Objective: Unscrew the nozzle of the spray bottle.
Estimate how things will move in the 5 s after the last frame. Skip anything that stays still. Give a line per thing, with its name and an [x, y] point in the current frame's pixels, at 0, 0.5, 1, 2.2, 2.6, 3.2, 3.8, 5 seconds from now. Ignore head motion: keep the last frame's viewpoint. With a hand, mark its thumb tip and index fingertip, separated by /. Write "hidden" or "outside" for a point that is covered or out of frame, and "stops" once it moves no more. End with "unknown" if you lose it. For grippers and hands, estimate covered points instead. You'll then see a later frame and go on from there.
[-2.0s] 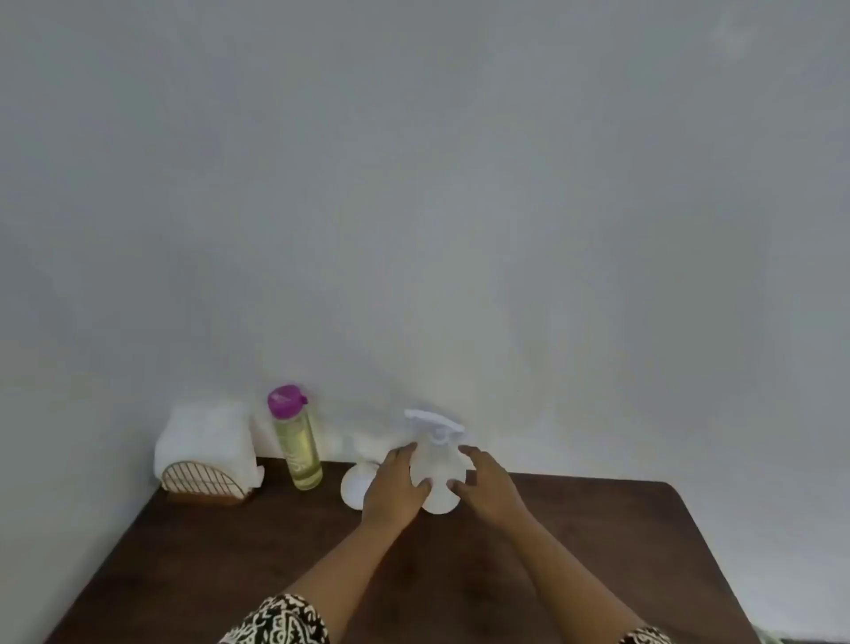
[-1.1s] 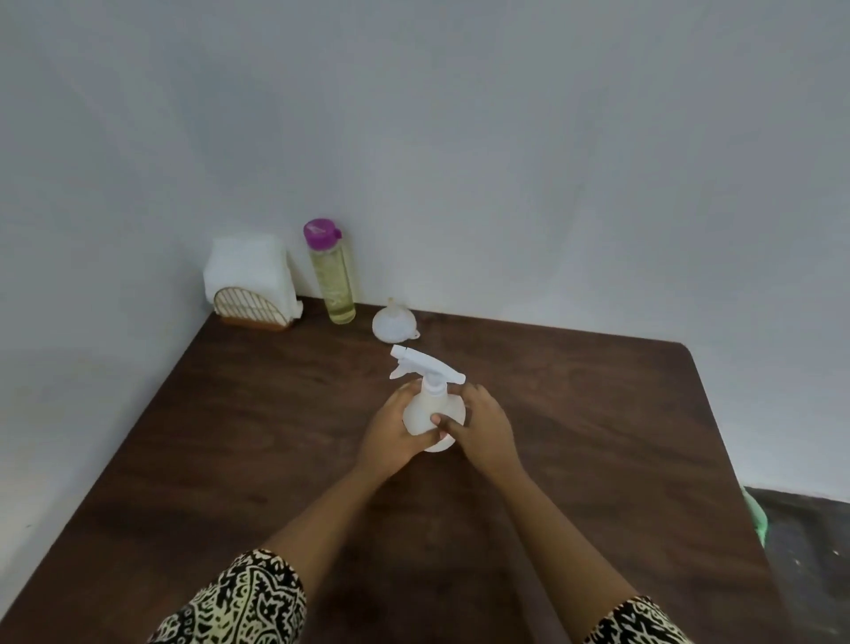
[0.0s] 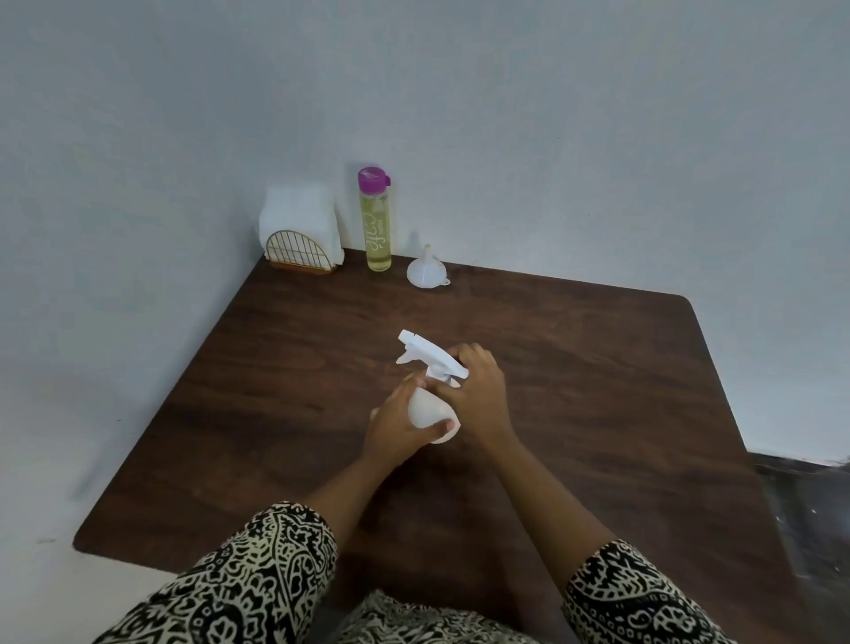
white plastic spray bottle body: [433, 414] [439, 408] [441, 407] [442, 409] [443, 410] [444, 410] [446, 411] [455, 411]
white trigger spray nozzle with tube: [432, 356] [431, 356] [430, 358] [430, 355] [430, 357] [430, 356] [429, 357] [451, 284]
right hand: [423, 377]/[446, 373] [425, 377]/[443, 364] [429, 398]/[445, 348] [441, 395]/[437, 348] [429, 382]/[446, 360] [429, 382]/[445, 360] [435, 389]/[437, 357] [449, 320]/[459, 287]

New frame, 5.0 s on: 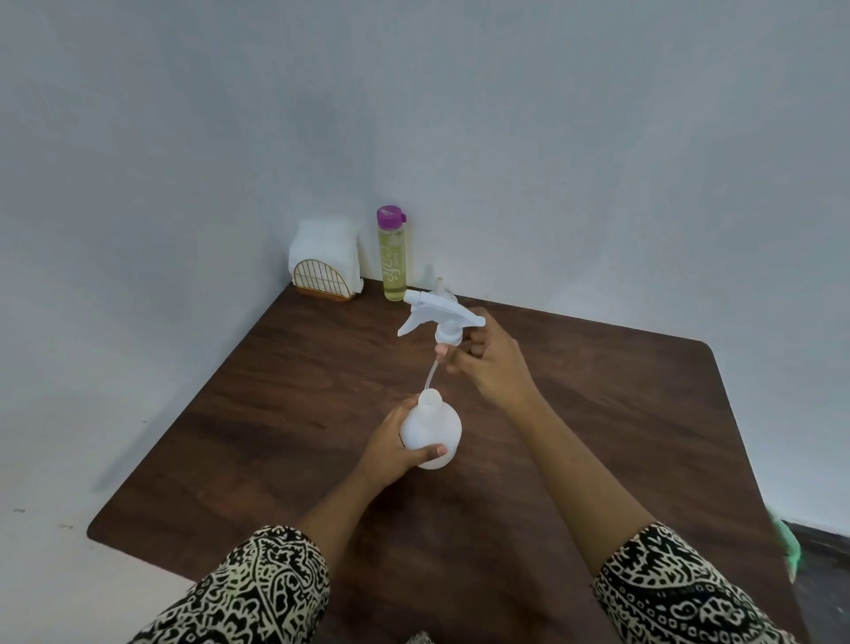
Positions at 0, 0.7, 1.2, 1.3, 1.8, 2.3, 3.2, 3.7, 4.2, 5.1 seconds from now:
white plastic spray bottle body: [432, 433] [450, 415] stops
white trigger spray nozzle with tube: [441, 313] [460, 278] [471, 253] [470, 248] [478, 230] [492, 200] [532, 188] [582, 357] [584, 424] [575, 415]
left hand: [447, 448]/[424, 402] [430, 399]/[429, 388] [427, 386]/[426, 382] [427, 382]/[425, 380] [432, 387]/[429, 381] [426, 362]/[425, 361] [426, 357]/[426, 353] [504, 496]/[509, 498] [552, 550]/[558, 549] [552, 557]/[558, 555]
right hand: [436, 347]/[447, 316] [451, 314]/[465, 289] [458, 291]/[472, 269] [457, 288]/[471, 267] [464, 270]/[481, 257] [469, 246]/[489, 229] [498, 235]/[521, 218] [567, 380]/[563, 384] [598, 440]/[568, 440] [588, 417]/[585, 416]

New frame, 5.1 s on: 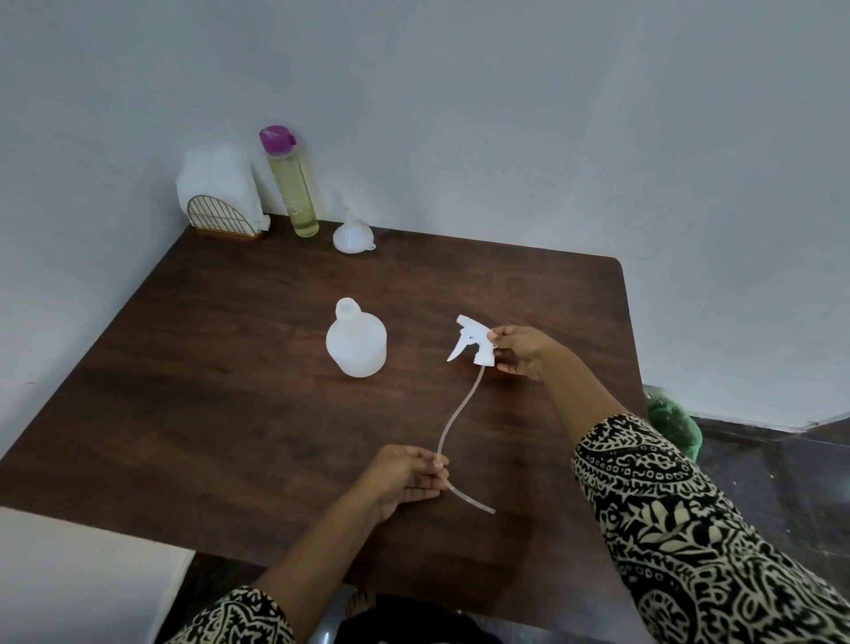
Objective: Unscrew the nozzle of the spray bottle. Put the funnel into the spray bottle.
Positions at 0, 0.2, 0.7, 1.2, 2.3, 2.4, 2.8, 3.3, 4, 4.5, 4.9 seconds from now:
white plastic spray bottle body: [356, 341] [356, 341] [356, 341] [356, 341] [356, 341] [356, 341] [356, 341] [356, 341] [356, 341] [344, 357] [339, 356]
small white funnel: [353, 235] [353, 235] [353, 235] [353, 235] [344, 233] [339, 232] [309, 221] [315, 232] [349, 287] [333, 299] [330, 303]
left hand: [441, 468]/[447, 466] [435, 470]/[443, 468] [436, 467]/[438, 466] [436, 454]/[431, 456] [304, 327]/[292, 310] [304, 328]/[292, 315] [304, 328]/[292, 312] [264, 241]/[274, 238] [297, 274]/[302, 270] [297, 280]/[301, 279] [274, 263]/[286, 284]
right hand: [488, 339]/[484, 338] [495, 346]/[486, 346] [490, 343]/[486, 344] [482, 338]/[488, 330] [349, 221]/[347, 203] [340, 215]/[343, 201] [324, 206]/[331, 199] [333, 266]/[339, 248] [359, 317]/[360, 292] [331, 355]/[351, 316] [383, 325]/[390, 287]

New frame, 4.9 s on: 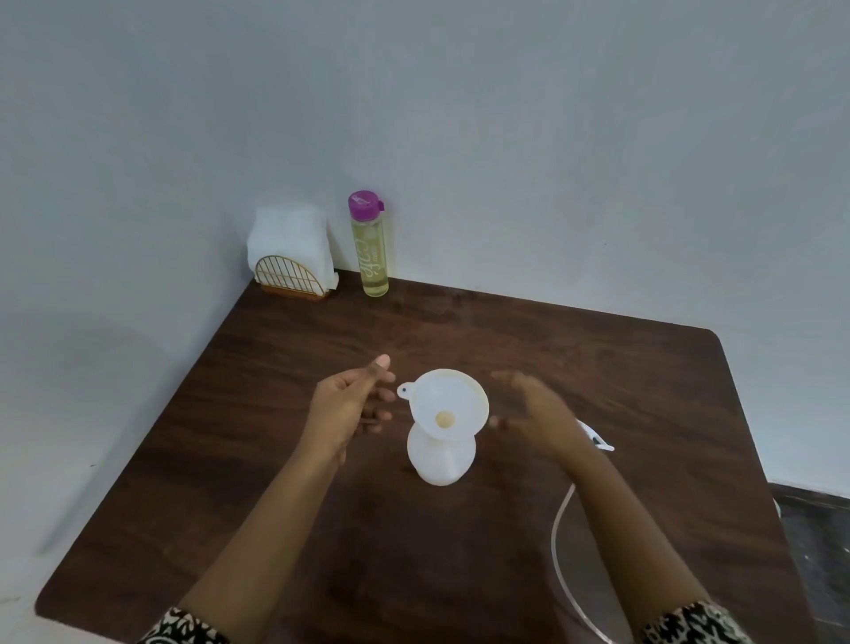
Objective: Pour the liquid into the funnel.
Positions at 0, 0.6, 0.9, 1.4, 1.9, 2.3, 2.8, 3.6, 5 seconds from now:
clear bottle of yellow liquid: [371, 255] [369, 255] [367, 261] [326, 320] [318, 447] [319, 484] [325, 496] [323, 493] [265, 486]
purple bottle cap: [365, 204] [357, 208] [353, 215] [303, 237] [275, 383] [262, 427] [271, 460] [282, 461] [349, 461]
left hand: [385, 360]/[393, 380] [384, 414]/[350, 365] [384, 413]/[349, 365] [354, 347]/[273, 282] [353, 411]/[282, 375] [350, 460]/[306, 409] [357, 492]/[319, 439] [355, 493]/[319, 427] [288, 498]/[246, 450]
right hand: [490, 422]/[493, 375] [361, 228]/[355, 192] [351, 235]/[356, 206] [279, 272]/[298, 221] [227, 447]/[256, 353] [239, 497]/[222, 386] [205, 490]/[319, 420] [249, 490]/[319, 407] [331, 490]/[349, 436]

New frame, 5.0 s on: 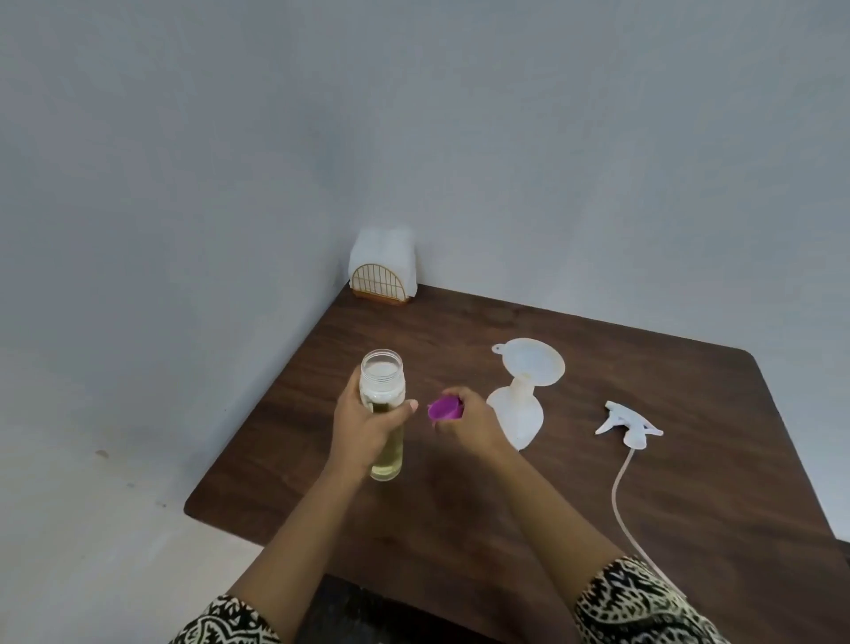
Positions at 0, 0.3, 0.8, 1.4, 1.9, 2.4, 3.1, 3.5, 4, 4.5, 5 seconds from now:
clear bottle of yellow liquid: [384, 416] [372, 425] [394, 431] [559, 428] [623, 403] [610, 395] [601, 386] stops
purple bottle cap: [445, 409] [435, 419] hidden hidden [464, 421] [464, 421] hidden hidden hidden hidden hidden
left hand: [418, 408]/[390, 370] [405, 419]/[379, 381] [428, 431]/[408, 385] [557, 394]/[526, 343] [503, 350]/[501, 355] [502, 356]/[499, 356] stops
right hand: [433, 425]/[445, 389] [427, 437]/[438, 406] [417, 486]/[415, 407] [533, 447]/[557, 410] [603, 419]/[624, 387] [599, 411]/[614, 381] [608, 415]/[609, 365] [610, 414]/[610, 362] stops

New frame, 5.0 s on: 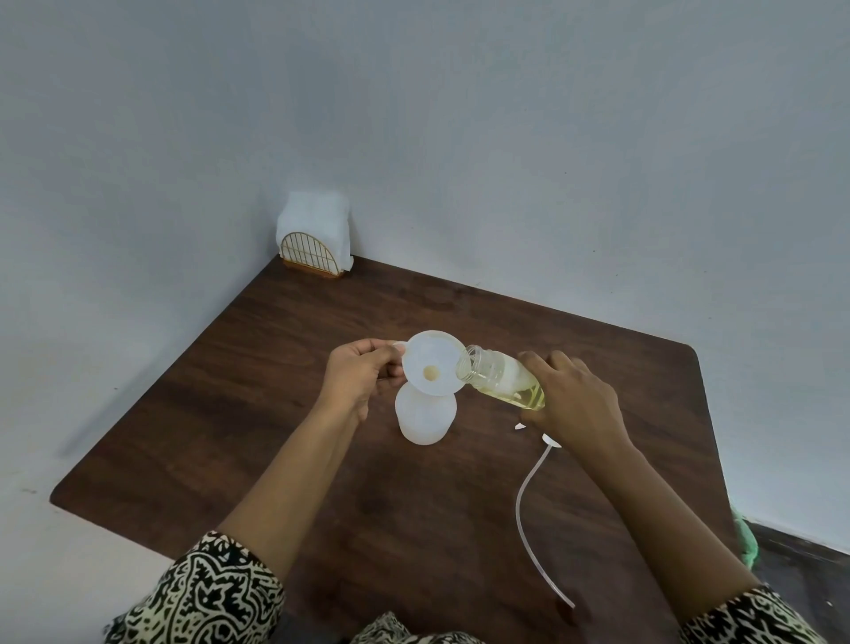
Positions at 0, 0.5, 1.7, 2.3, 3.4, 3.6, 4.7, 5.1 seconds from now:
right hand: [516, 411]/[518, 352] [517, 410]/[517, 350] [517, 408]/[515, 348] [519, 402]/[514, 347] [519, 398]/[514, 346] stops

